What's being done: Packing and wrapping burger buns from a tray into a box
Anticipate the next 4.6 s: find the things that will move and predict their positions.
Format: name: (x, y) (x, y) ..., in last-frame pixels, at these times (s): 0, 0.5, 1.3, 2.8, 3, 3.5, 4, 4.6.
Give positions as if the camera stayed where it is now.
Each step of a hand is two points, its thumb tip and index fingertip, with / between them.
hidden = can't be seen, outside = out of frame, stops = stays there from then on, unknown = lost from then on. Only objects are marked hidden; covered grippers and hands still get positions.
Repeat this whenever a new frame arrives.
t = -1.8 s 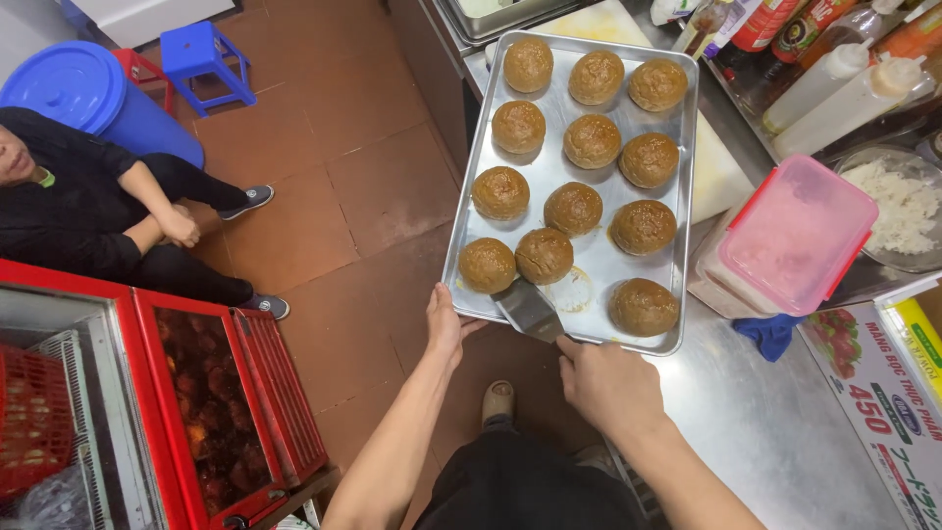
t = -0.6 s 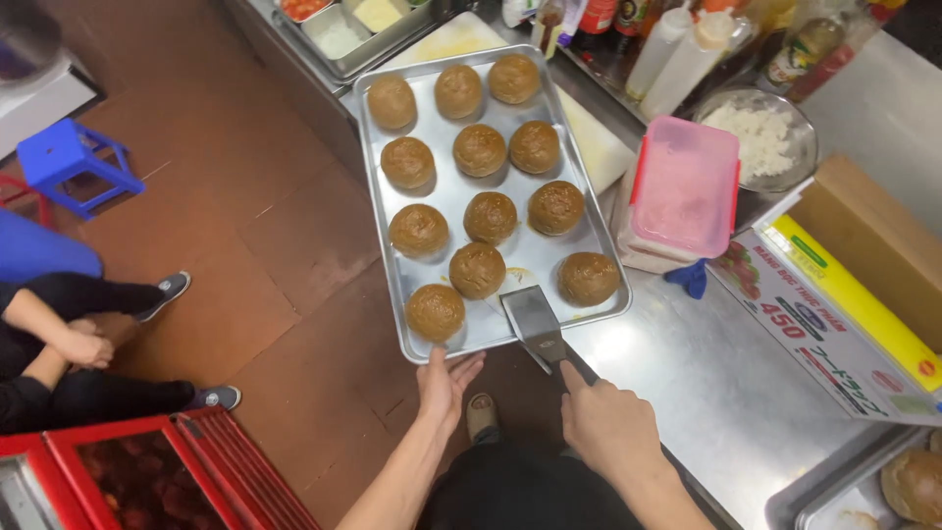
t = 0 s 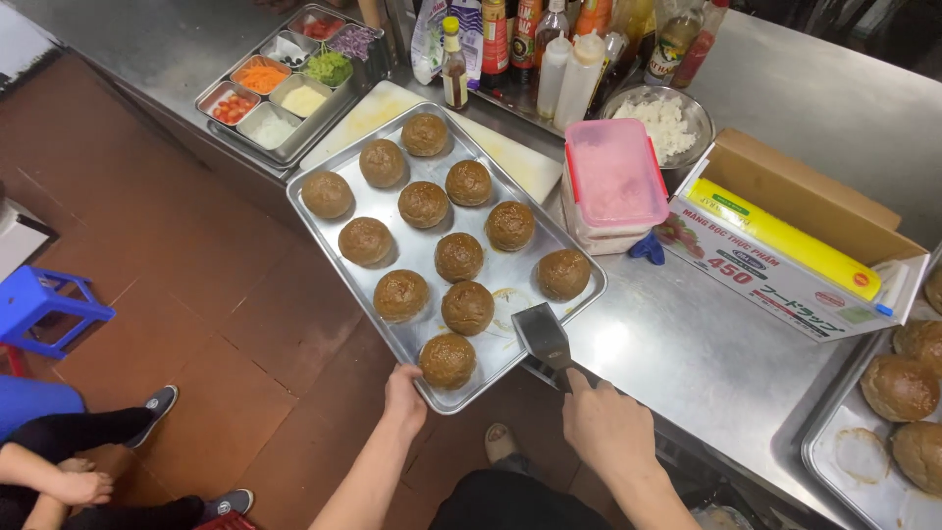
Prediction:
metal baking tray: (442, 253) (429, 249) (414, 241) (413, 233) (414, 236) (415, 235) (415, 235) (436, 250)
metal spatula with dark handle: (551, 347) (515, 341) (508, 298) (479, 298) (480, 278) (471, 326) (506, 331) (566, 303)
brown burger bun: (562, 274) (562, 274) (546, 265) (502, 270) (502, 253) (490, 295) (469, 290) (484, 294)
left hand: (418, 375)/(414, 362) (400, 341)/(399, 335) (399, 356)/(403, 347) (372, 331)/(388, 321) (372, 332)/(386, 325) (373, 333)/(386, 325) (374, 323)/(377, 316) (372, 323)/(376, 327)
right hand: (577, 401)/(575, 384) (519, 399)/(521, 378) (479, 332)/(490, 332) (465, 346)/(484, 322) (467, 330)/(483, 304) (471, 375)/(493, 355) (531, 404)/(538, 370) (605, 352)/(600, 321)

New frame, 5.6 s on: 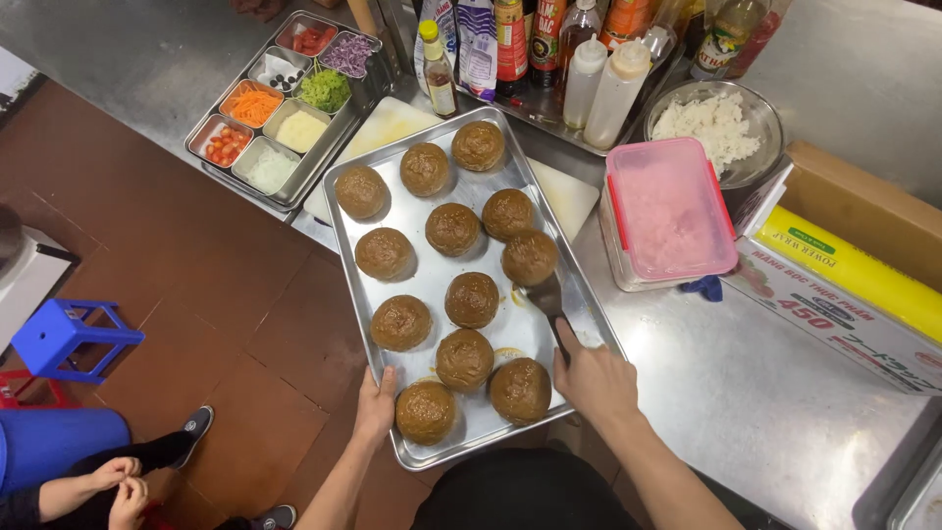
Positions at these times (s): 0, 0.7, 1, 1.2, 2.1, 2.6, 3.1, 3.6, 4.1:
metal baking tray: (464, 283) (462, 284) (465, 286) (467, 286) (473, 286) (468, 287) (470, 295) (475, 304) (474, 304)
metal spatula with dark handle: (549, 299) (574, 308) (638, 406) (613, 332) (580, 314) (556, 319) (551, 325) (554, 336) (556, 326)
brown burger bun: (528, 258) (550, 271) (573, 397) stops
brown burger bun: (471, 299) (471, 299) (471, 299) (471, 299) (471, 299) (471, 299) (468, 318) (435, 307) (435, 307)
left hand: (389, 365)/(392, 360) (389, 366)/(400, 368) (385, 367)/(393, 365) (384, 368)/(391, 364) (386, 364)/(393, 361) (383, 366)/(385, 357) (381, 371)/(385, 361) (380, 382)/(391, 374) (378, 383)/(390, 374)
right hand: (561, 359)/(563, 323) (600, 366)/(596, 338) (692, 457)/(669, 417) (697, 412)/(683, 347) (634, 323)/(637, 314) (609, 315)/(606, 307) (593, 320)/(589, 310) (602, 322)/(594, 314) (609, 314)/(605, 304)

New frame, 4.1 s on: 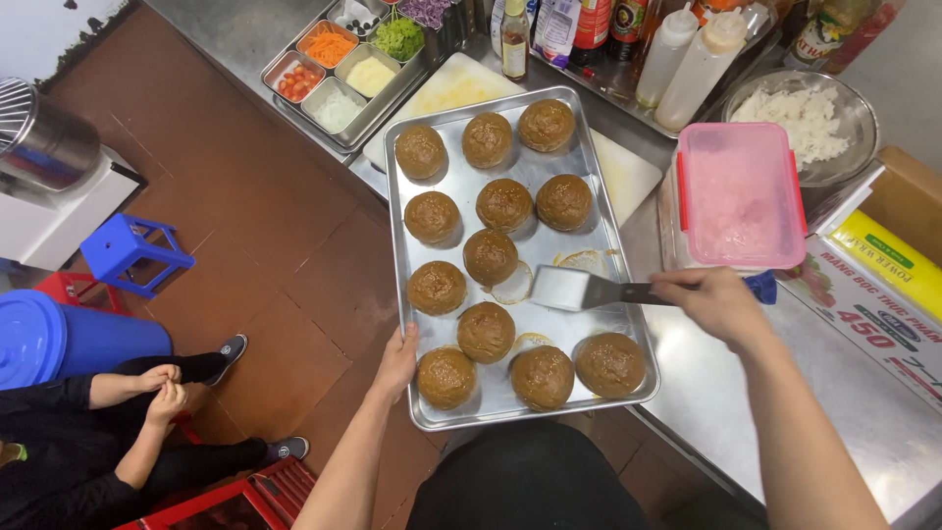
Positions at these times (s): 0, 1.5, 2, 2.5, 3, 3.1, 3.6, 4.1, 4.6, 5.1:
metal spatula with dark handle: (596, 291) (575, 257) (584, 249) (536, 235) (541, 233) (554, 243) (523, 242) (524, 231) (600, 281) (650, 317)
brown burger bun: (564, 202) (562, 195) (564, 169) stops
left hand: (413, 320)/(423, 317) (432, 332)/(435, 321) (431, 332)/(438, 327) (425, 321)/(427, 313) (422, 322)/(428, 321) (419, 322)/(426, 322) (415, 323)/(421, 324) (423, 330)/(429, 327) (408, 325)/(410, 331) (496, 270)/(472, 228)
right hand: (655, 285)/(651, 276) (584, 300)/(587, 276) (601, 301)/(604, 273) (566, 277)/(560, 260) (571, 268)/(568, 256) (581, 276)/(576, 261) (557, 277)/(553, 261) (541, 272)/(543, 253) (644, 324)/(647, 301) (688, 388)/(683, 368)

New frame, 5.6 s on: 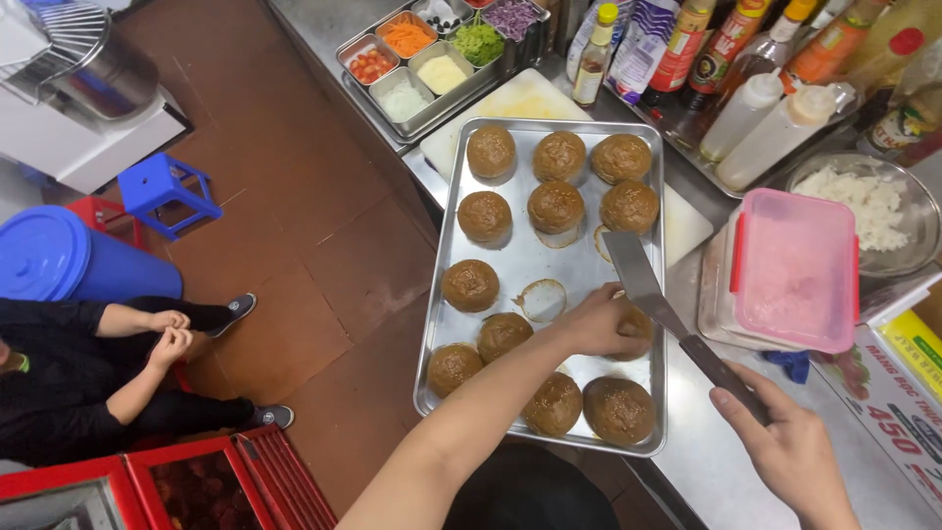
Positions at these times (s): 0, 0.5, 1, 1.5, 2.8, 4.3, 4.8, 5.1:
metal baking tray: (548, 283) (546, 281) (542, 274) (538, 274) (524, 273) (526, 263) (528, 259) (524, 253)
metal spatula with dark handle: (659, 309) (564, 295) (538, 291) (491, 286) (599, 283) (463, 233) (444, 221) (489, 268)
brown burger bun: (469, 286) (469, 286) (450, 279) (437, 276) (476, 266) (524, 263) stops
brown burger bun: (484, 216) (484, 216) (484, 216) (484, 216) (484, 216) (443, 189) (444, 177) (458, 180)
left hand: (638, 342)/(635, 293) (425, 308)/(427, 309) (422, 300)/(423, 304) (412, 300)/(418, 306) (498, 278)/(466, 244) (421, 251)/(415, 259) (421, 239)/(417, 253) (464, 184)/(448, 152)
right hand: (716, 396)/(724, 369) (624, 314)/(604, 294) (592, 302)/(577, 286) (538, 293)/(527, 280) (647, 308)/(675, 310) (467, 271)/(480, 265) (452, 267)/(459, 253) (502, 313)/(519, 296)

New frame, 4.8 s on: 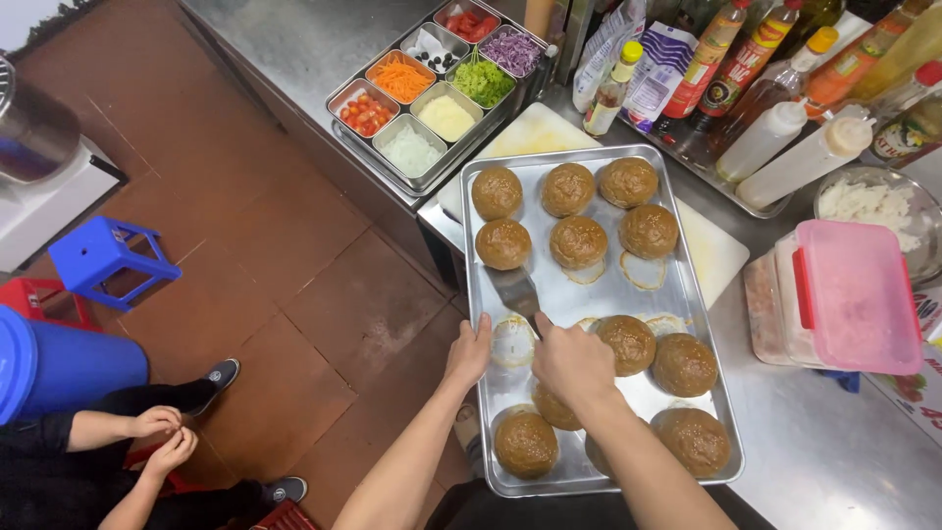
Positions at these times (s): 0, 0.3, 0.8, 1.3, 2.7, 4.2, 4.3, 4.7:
metal spatula with dark handle: (521, 297) (593, 350) (707, 337) (669, 320) (590, 211) (536, 210) (554, 229) (713, 298)
brown burger bun: (577, 243) (577, 243) (578, 238) (549, 278) (557, 251) stops
brown burger bun: (503, 244) (511, 237) (561, 306) stops
brown burger bun: (567, 190) (567, 190) (567, 190) (567, 190) (569, 179) (591, 172) stops
brown burger bun: (496, 193) (496, 193) (496, 193) (496, 193) (496, 193) (510, 179) (514, 178) (568, 154)
left hand: (484, 312)/(469, 320) (523, 247)/(494, 212) (589, 244)/(564, 221) (575, 290)/(564, 259) (485, 300)/(477, 309) (485, 295)/(475, 302) (482, 292)/(475, 302) (508, 244)/(487, 232)
right hand: (545, 350)/(541, 328) (630, 405)/(631, 376) (731, 407)/(741, 382) (703, 388)/(707, 357) (592, 249)/(589, 233) (547, 241)/(542, 231) (569, 267)/(564, 254) (767, 374)/(738, 381)

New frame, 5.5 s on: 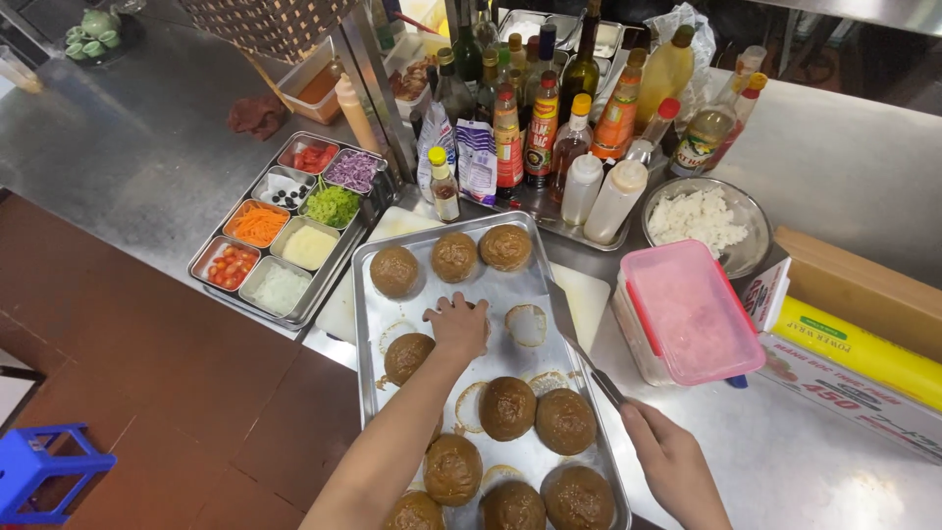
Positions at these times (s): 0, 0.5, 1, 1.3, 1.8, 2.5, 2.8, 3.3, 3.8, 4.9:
metal baking tray: (478, 383) (478, 385) (478, 378) (482, 386) (463, 381) (447, 365) stops
metal spatula with dark handle: (580, 350) (519, 302) (496, 279) (515, 272) (538, 348) (534, 435) (576, 451) outside outside outside
plastic container with pink lid: (686, 314) (686, 314) (686, 314) (686, 314) (686, 314) (686, 314) (686, 314) (686, 314) (702, 318) (668, 324)
left hand: (485, 341)/(483, 304) (361, 415)/(374, 419) (366, 410)/(373, 428) (364, 411)/(372, 428) (350, 384)/(355, 402) (431, 384)/(442, 379) (488, 399)/(488, 401) (635, 405)/(587, 371) (752, 351)/(705, 364) (691, 362)/(659, 363)
right hand: (629, 411)/(616, 414) (519, 333)/(527, 337) (502, 312)/(505, 311) (517, 304)/(521, 307) (563, 384)/(576, 374) (580, 522)/(575, 494) (646, 524)/(628, 497) outside outside (753, 362)/(732, 370)

